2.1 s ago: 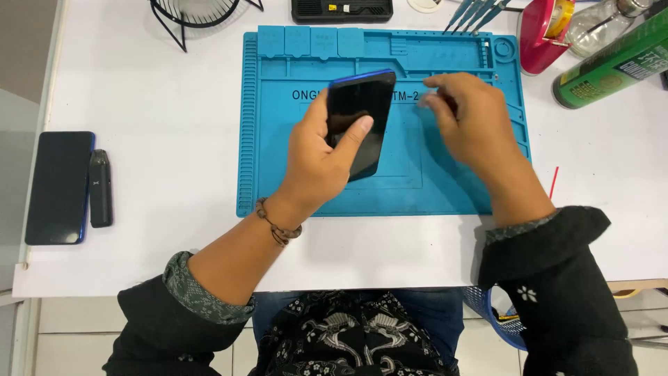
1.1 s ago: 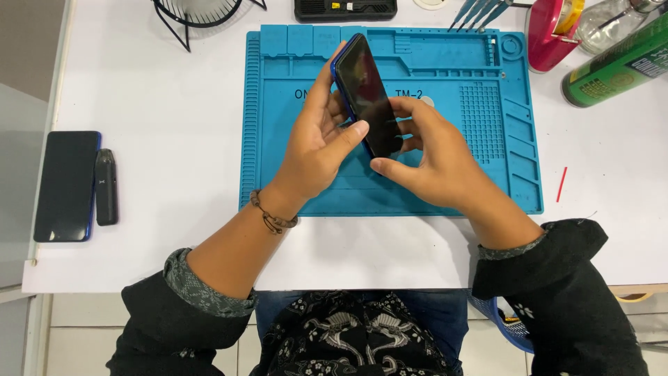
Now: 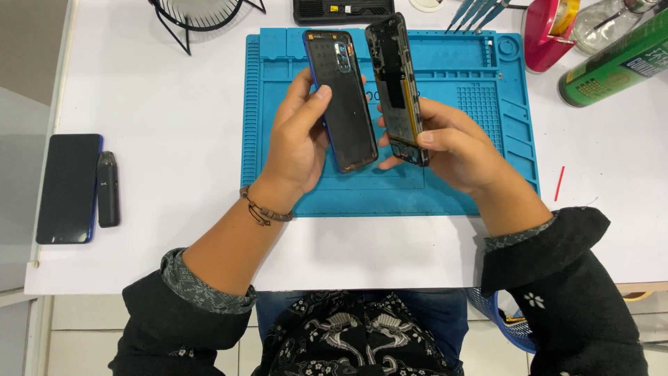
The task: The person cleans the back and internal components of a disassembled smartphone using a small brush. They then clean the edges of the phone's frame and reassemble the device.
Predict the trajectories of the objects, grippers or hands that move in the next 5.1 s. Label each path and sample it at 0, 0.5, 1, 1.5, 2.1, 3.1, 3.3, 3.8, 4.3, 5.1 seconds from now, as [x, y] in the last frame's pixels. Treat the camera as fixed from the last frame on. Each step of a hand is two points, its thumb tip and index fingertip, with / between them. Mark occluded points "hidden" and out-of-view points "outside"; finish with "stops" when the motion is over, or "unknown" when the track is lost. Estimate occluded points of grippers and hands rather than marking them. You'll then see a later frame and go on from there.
smartphone body with exposed battery: [397, 90] [408, 70] [391, 127] [382, 174] [373, 169] [387, 176] stops
blue and black phone back cover: [341, 101] [337, 97] [323, 85] [335, 93] [319, 91] [319, 93] [309, 95] [299, 100] [332, 118] [360, 118]
white drawer with wooden front: [641, 288] [641, 288] [641, 288] [641, 288] [641, 288] [641, 288] [657, 299] [647, 309] stops
left hand: [327, 87]/[340, 66] [333, 88]/[334, 63] [311, 68]/[319, 49] [312, 74]/[329, 63] [312, 86]/[292, 38] [307, 82]/[296, 56] [298, 85]/[295, 78] [292, 91]/[286, 75] [326, 102]/[302, 70] [348, 102]/[327, 78]
right hand: [416, 136]/[382, 114] [447, 89]/[395, 81] [417, 115]/[393, 120] [403, 145]/[382, 155] [395, 197]/[388, 142] [641, 318]/[636, 314] [575, 306]/[587, 290] [622, 324]/[600, 304] [600, 327]/[587, 312] outside

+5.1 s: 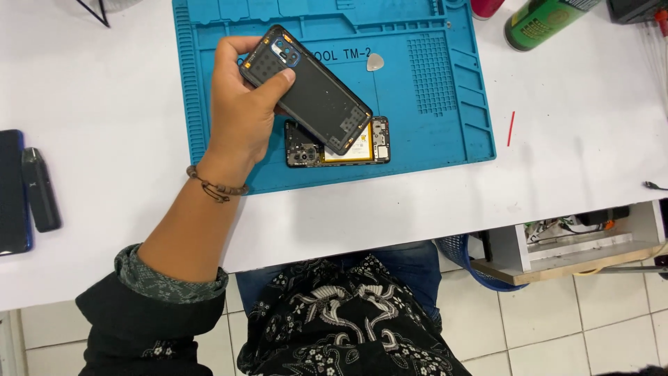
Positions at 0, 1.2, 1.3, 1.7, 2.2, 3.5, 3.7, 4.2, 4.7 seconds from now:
blue and black phone back cover: [307, 90] [319, 83] [323, 88] [329, 90] [297, 65] [313, 119] [304, 109] [309, 109] [288, 86]
toothbrush with purple bristles: hidden [369, 75] [362, 78] [369, 77] [400, 53] [351, 52] [353, 59] [348, 64] [369, 41]
left hand: [291, 73]/[265, 50] [293, 83]/[280, 46] [297, 85]/[285, 56] [303, 90]/[291, 56] [274, 73]/[246, 41] [306, 92]/[311, 71] [293, 81]/[294, 57] [295, 81]/[295, 58] [268, 71]/[253, 59]
right hand: [659, 243]/[660, 233] [395, 76]/[406, 77] [386, 82]/[402, 73] [390, 81]/[412, 79] [420, 61]/[440, 66] [371, 55]/[379, 73] [372, 62]/[393, 77] [363, 67]/[382, 83] [384, 48]/[400, 75]

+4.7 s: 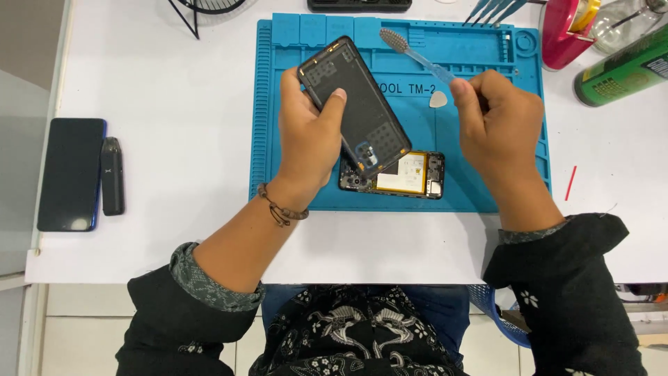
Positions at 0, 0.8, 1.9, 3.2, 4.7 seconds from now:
blue and black phone back cover: [355, 107] [385, 127] [362, 84] [368, 142] [360, 126]
toothbrush with purple bristles: [440, 72] [411, 100] [468, 68] [411, 94] [436, 79]
left hand: [339, 90]/[326, 77] [361, 116]/[362, 93] [330, 88]/[328, 56] [368, 117]/[374, 68] [351, 101]/[345, 58]
right hand: [456, 82]/[465, 109] [422, 116]/[430, 108] [483, 72]/[505, 83] [433, 101]/[437, 113] [457, 85]/[462, 104]

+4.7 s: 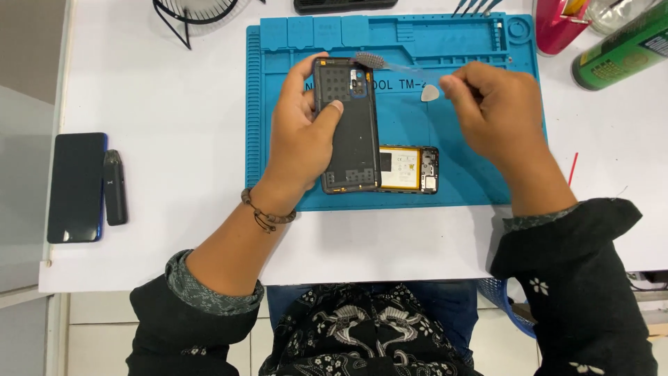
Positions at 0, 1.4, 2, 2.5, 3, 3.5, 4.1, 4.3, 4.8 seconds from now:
blue and black phone back cover: [348, 125] [328, 107] [348, 120] [278, 73] [286, 81] [286, 75] [298, 77] [309, 78] [300, 78]
toothbrush with purple bristles: [424, 74] [437, 63] [400, 88] [415, 125] [395, 122] [400, 112] [407, 100] [403, 95] [510, 60]
left hand: [337, 101]/[328, 60] [313, 87]/[293, 47] [335, 101]/[312, 65] [257, 63]/[218, 28] [274, 65]/[235, 30] [273, 67]/[240, 32] [279, 69]/[255, 39] [289, 69]/[265, 39] [287, 66]/[265, 34]
right hand: [445, 79]/[452, 98] [459, 72]/[459, 98] [418, 101]/[427, 118] [436, 127]/[451, 154] [419, 122]/[423, 145] [426, 109]/[437, 131] [428, 101]/[445, 122] [424, 99]/[436, 120] [541, 73]/[521, 89]

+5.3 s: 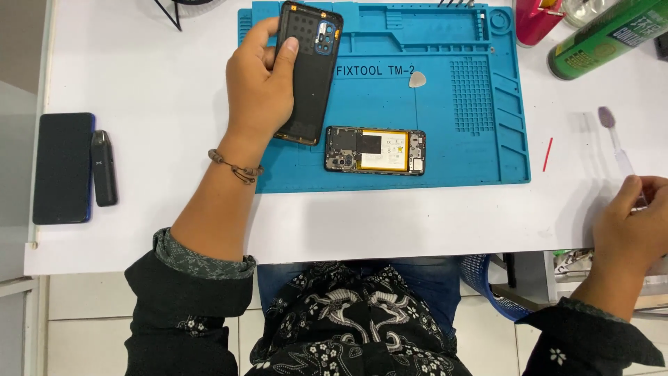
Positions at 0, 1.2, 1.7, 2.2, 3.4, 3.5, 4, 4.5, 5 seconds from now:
smartphone body with exposed battery: [375, 150] [375, 150] [375, 150] [387, 155] [388, 151] [388, 150] [381, 179] stops
blue and black phone back cover: [308, 73] [319, 49] [345, 14] outside stops
toothbrush with purple bristles: [623, 160] [607, 152] [607, 152] [607, 152] [453, 178] [450, 174] [482, 160] [444, 162] [416, 177]
left hand: [290, 41]/[296, 29] [323, 67]/[296, 24] [387, 162]/[390, 93] [388, 180]/[404, 130] [392, 176]/[415, 127] [403, 180]/[414, 126] [409, 176]/[427, 136] [390, 178]/[423, 140] [400, 187]/[421, 147]
right hand: [637, 178]/[638, 186] [367, 113]/[380, 41] unknown

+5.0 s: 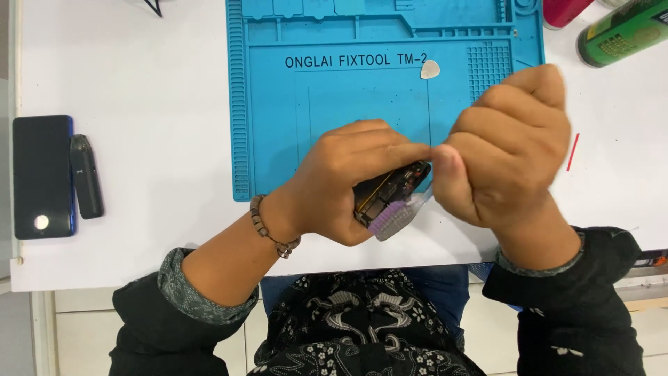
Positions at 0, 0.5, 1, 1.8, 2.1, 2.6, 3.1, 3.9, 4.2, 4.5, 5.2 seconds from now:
smartphone body with exposed battery: [386, 192] [378, 191] [373, 181] [384, 194] [378, 201] [381, 179] [378, 132] [344, 88] [355, 106] [361, 119] [340, 98]
toothbrush with purple bristles: [429, 191] [467, 144] [464, 139] [433, 186] [441, 164] [431, 110] [522, 109] [503, 120] [502, 101] [462, 118] [500, 84]
left hand: [410, 201]/[436, 157] [399, 187]/[433, 150] [390, 178]/[425, 151] [400, 194]/[429, 161] [384, 201]/[428, 166] [407, 192]/[417, 193] [372, 151]/[323, 55] [355, 114]/[266, 39] [378, 152]/[271, 51] [385, 164]/[284, 66] [352, 131]/[271, 52]
right hand: [460, 131]/[480, 156] [492, 100]/[507, 133] [495, 99]/[507, 132] [467, 127]/[479, 155] [477, 108]/[485, 143] [435, 89]/[373, 92] [427, 122]/[423, 104] [460, 91]/[458, 66] [507, 108]/[470, 88] [464, 124]/[471, 117] [489, 105]/[496, 96]

